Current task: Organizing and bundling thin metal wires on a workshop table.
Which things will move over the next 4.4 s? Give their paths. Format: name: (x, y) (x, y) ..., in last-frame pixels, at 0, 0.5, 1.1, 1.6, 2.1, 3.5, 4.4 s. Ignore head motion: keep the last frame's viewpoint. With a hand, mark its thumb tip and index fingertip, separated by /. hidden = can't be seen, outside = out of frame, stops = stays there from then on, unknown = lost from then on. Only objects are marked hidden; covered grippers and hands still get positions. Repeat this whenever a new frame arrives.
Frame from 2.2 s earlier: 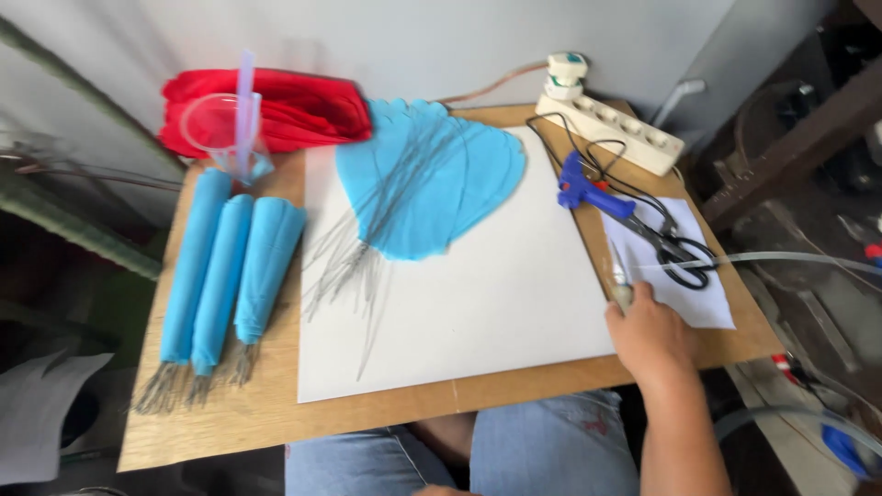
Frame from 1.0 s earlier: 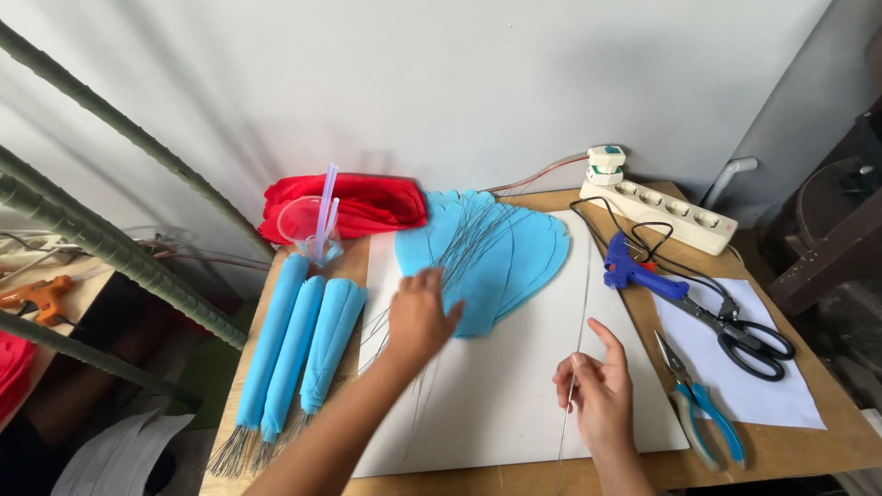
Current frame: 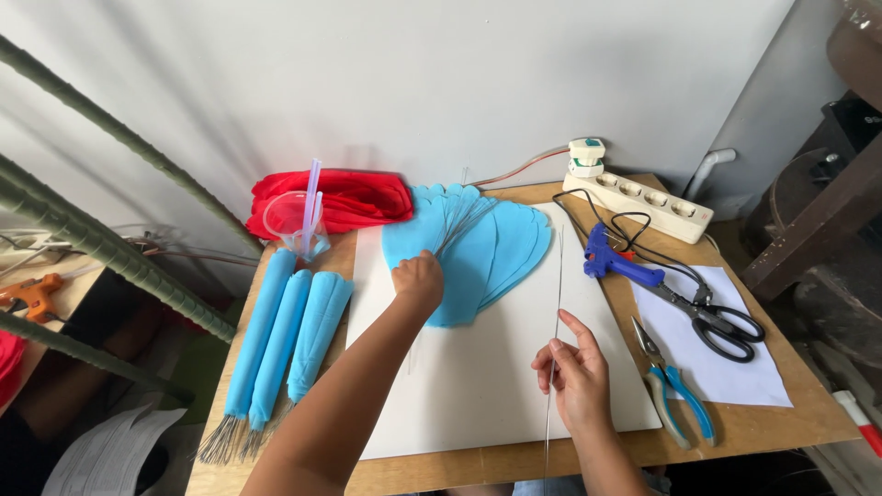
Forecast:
bundle of thin metal wires: (429, 265) (423, 259) (323, 218) (381, 148) (458, 144) (414, 147) (435, 161)
single thin metal wire: (554, 351) (550, 353) (540, 320) (545, 144) (486, 115) hidden hidden
left hand: (428, 277)/(428, 269) (423, 277)/(412, 250) (335, 182)/(361, 214) (396, 159)/(416, 177) (454, 212)/(458, 233) (458, 266)/(440, 242) (462, 282)/(441, 240)
right hand: (555, 341)/(560, 311) (550, 343)/(554, 312) (542, 333)/(531, 326) (542, 168)/(526, 167) (485, 154)/(477, 154) (402, 149)/(425, 188) (411, 198)/(428, 236)

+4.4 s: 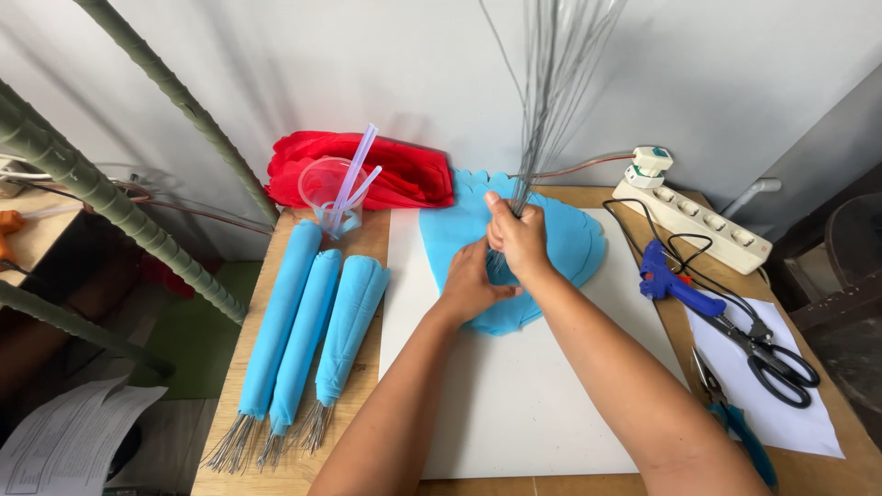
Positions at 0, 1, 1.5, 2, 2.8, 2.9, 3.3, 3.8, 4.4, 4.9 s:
bundle of thin metal wires: (529, 154) (543, 243) (570, 450) outside outside outside outside (511, 410) (527, 324) (552, 328)
left hand: (522, 291)/(498, 238) (536, 255)/(539, 207) (576, 452)/outside outside outside outside outside (528, 360)/(535, 388) (545, 312)/(537, 321) (554, 329)/(554, 344)
right hand: (490, 192)/(504, 238) (524, 316)/(549, 361) outside outside/(745, 455) (698, 464)/(674, 452) (766, 461)/(694, 408) (707, 488)/(608, 416) (643, 276)/(615, 268) (529, 292)/(528, 297) (590, 254)/(589, 261)

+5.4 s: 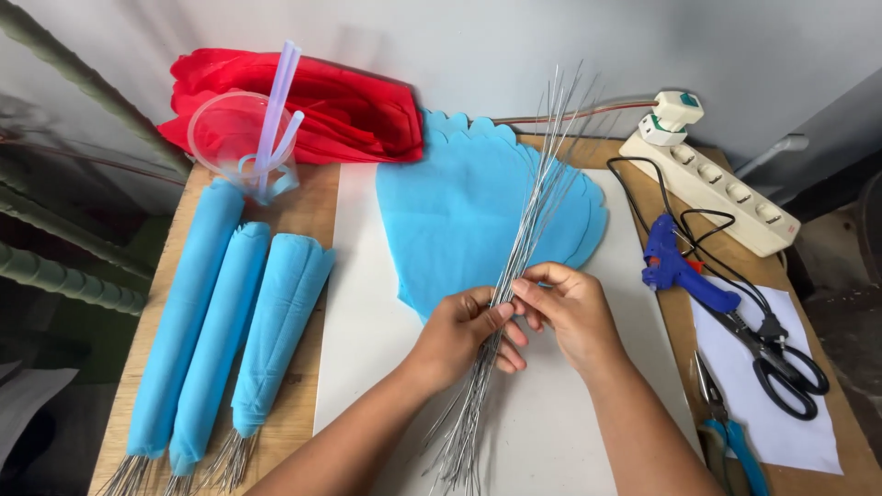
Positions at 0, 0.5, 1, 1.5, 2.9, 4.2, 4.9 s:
bundle of thin metal wires: (504, 292) (499, 292) (496, 290) (493, 292) (486, 299) (454, 271) (419, 257)
single thin metal wire: hidden hidden hidden (523, 266) (573, 308) (498, 323) (476, 334)
left hand: (509, 302)/(520, 309) (499, 303)/(506, 307) (498, 301)/(505, 306) (497, 298)/(504, 303) (496, 291)/(504, 302) (464, 255)/(493, 261) (464, 265)/(462, 268)
right hand: (518, 283)/(515, 280) (512, 283)/(512, 289) (508, 290)/(508, 293) (514, 285)/(513, 287) (612, 263)/(604, 262) (500, 349)/(502, 350) (481, 366)/(480, 375)

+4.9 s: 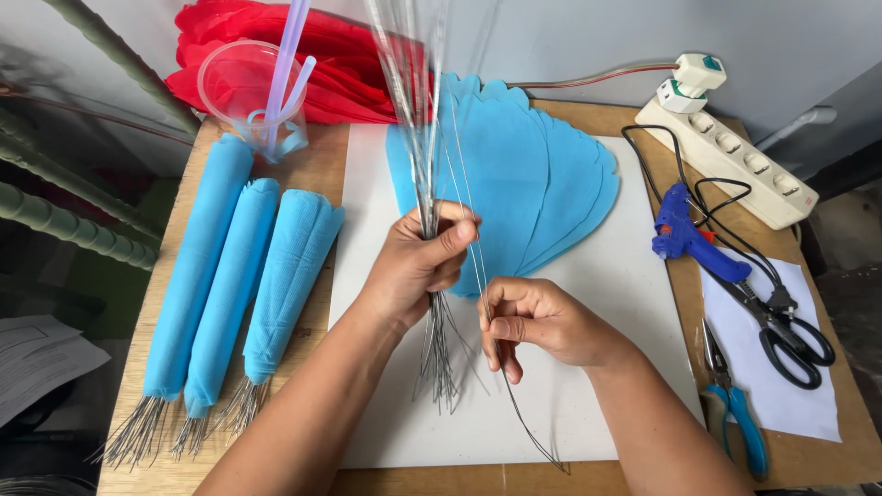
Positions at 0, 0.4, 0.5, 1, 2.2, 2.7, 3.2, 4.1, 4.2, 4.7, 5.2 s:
bundle of thin metal wires: (427, 214) (414, 209) (410, 207) (402, 213) (369, 188) (421, 193) (291, 174) (196, 329) (203, 329) (99, 338) outside
clear plastic cup: (254, 99) (254, 99) (254, 99) (254, 99) (254, 99) (254, 99) (254, 99) (274, 121) (285, 124) (284, 117) (278, 142)
long translucent glue stick: (285, 66) (285, 66) (285, 66) (285, 66) (285, 66) (285, 66) (416, 200) (250, 52) (232, 72) (201, 126) (201, 126)
short translucent glue stick: (295, 94) (295, 94) (295, 94) (295, 94) (295, 94) (364, 159) (419, 211) (224, 123) (257, 134) (313, 139) (251, 154)
single thin metal wire: (484, 289) (476, 281) (472, 279) (465, 286) (525, 290) (543, 286) (518, 376) stops
single thin metal wire: (471, 255) (470, 255) (467, 253) (458, 263) (520, 269) (542, 308) (485, 385) stops
left hand: (473, 223)/(470, 226) (476, 219)/(465, 216) (472, 216)/(461, 215) (461, 208)/(451, 212) (399, 159)/(416, 164) (429, 204)/(451, 192) (284, 145)/(328, 131) (212, 382)/(288, 375) (222, 384)/(296, 376) (139, 385)/(216, 364) (78, 384)/(127, 353)
right hand: (487, 322)/(485, 332) (481, 320)/(479, 327) (478, 318)/(472, 320) (478, 318)/(454, 314) (528, 316)/(496, 283) (549, 284)/(541, 261) (447, 230)/(451, 211) (303, 135)/(292, 139) (311, 159)/(303, 147) (273, 171)/(291, 120) (326, 190)/(317, 176)

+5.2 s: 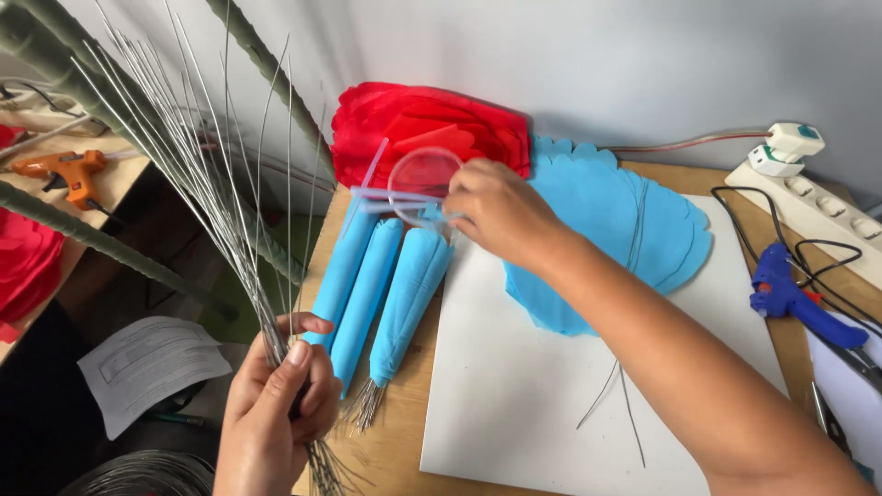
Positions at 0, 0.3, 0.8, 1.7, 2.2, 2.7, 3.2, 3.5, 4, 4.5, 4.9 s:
bundle of thin metal wires: (262, 310) (291, 312) (293, 315) (311, 310) (329, 331) (442, 333) (576, 295) (594, 301) (583, 292) (580, 293) (553, 283)
clear plastic cup: (425, 189) (481, 189) (426, 124) (428, 147) stops
long translucent glue stick: (367, 179) (367, 179) (367, 179) (440, 120) (472, 149) (476, 160) stops
short translucent glue stick: (400, 197) (492, 223) (481, 130) (447, 164) stops
single thin metal wire: hidden hidden hidden hidden hidden hidden hidden hidden hidden (615, 294) (662, 307)
left hand: (304, 348)/(328, 333) (331, 357)/(350, 340) (345, 397)/(363, 368) (365, 410)/(383, 382) (381, 421)/(398, 396) (440, 340)/(487, 345) (587, 284)/(601, 286) (606, 308)/(610, 318) (587, 297)/(596, 307) (585, 295)/(588, 301) (557, 278)/(567, 282)
right hand: (453, 228)/(449, 216) (496, 233)/(497, 217) (478, 114)/(471, 113) (480, 138)/(470, 120) (547, 144)/(542, 139) (622, 246)/(633, 263) (633, 276)/(631, 297) (607, 299)/(603, 298) (604, 297)/(598, 299) (608, 300)/(601, 297) (676, 272)/(672, 273)

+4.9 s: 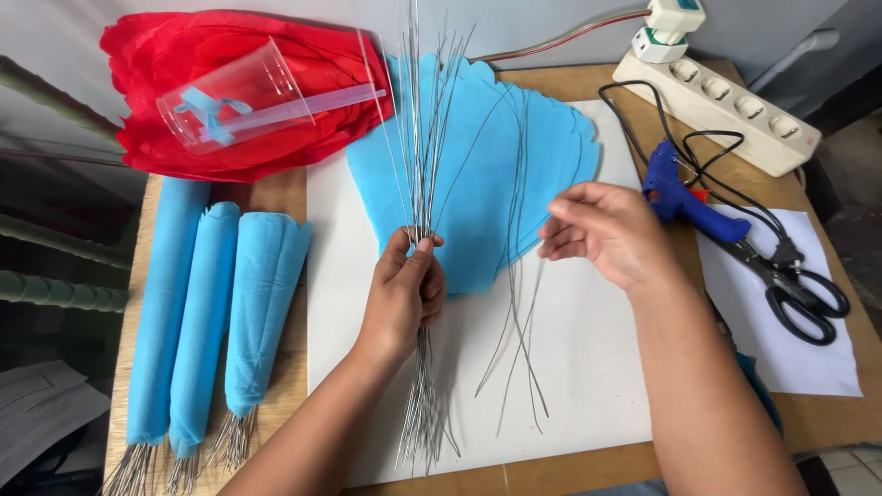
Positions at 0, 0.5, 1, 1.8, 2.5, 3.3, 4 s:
bundle of thin metal wires: (420, 248) (429, 249) (441, 250) (460, 262) (418, 260) (449, 280) (453, 273)
single thin metal wire: hidden hidden hidden (493, 234) (548, 232) (525, 250) (526, 330)
left hand: (422, 242)/(437, 243) (429, 250)/(441, 242) (443, 254)/(454, 250) (465, 265)/(474, 266) (426, 247)/(433, 249) (462, 270)/(470, 271) (468, 275)/(475, 283)
right hand: (555, 206)/(552, 206) (528, 217)/(530, 219) (513, 218)/(510, 218) (476, 253)/(475, 256) (556, 205)/(553, 209) (525, 234)/(527, 227) (495, 253)/(497, 264)

